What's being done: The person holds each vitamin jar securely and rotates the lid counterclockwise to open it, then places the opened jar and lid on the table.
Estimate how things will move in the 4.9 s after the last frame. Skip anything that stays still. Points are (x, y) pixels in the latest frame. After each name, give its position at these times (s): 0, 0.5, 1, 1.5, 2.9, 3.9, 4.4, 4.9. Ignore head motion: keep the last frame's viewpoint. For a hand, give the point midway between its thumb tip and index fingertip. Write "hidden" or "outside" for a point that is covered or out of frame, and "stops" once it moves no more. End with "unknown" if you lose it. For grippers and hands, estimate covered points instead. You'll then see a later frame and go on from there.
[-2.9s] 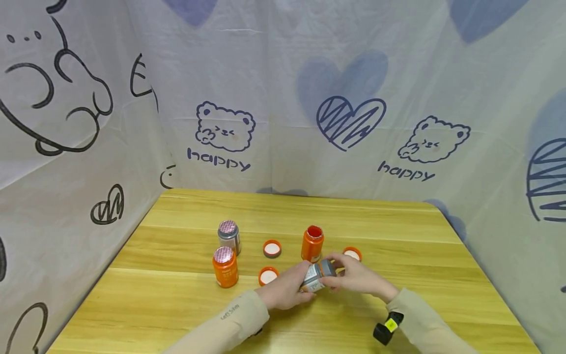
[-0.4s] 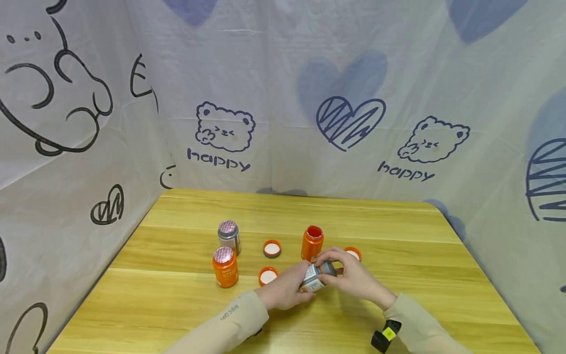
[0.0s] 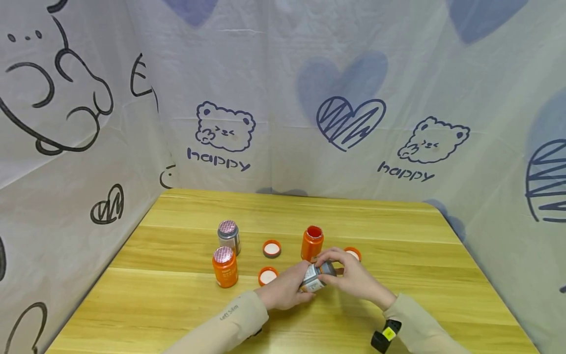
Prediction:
gray vitamin jar: (313, 278) (313, 278) (313, 278) (313, 278) (310, 277) (310, 257) (308, 245) (311, 246)
gray lid with orange rim: (327, 269) (326, 268) (326, 267) (324, 266) (328, 267) (343, 254) (345, 249) (351, 250)
left hand: (313, 278) (312, 278) (312, 279) (313, 278) (310, 278) (313, 256) (311, 241) (314, 241)
right hand: (313, 267) (315, 263) (313, 263) (313, 262) (316, 265) (331, 250) (333, 245) (340, 243)

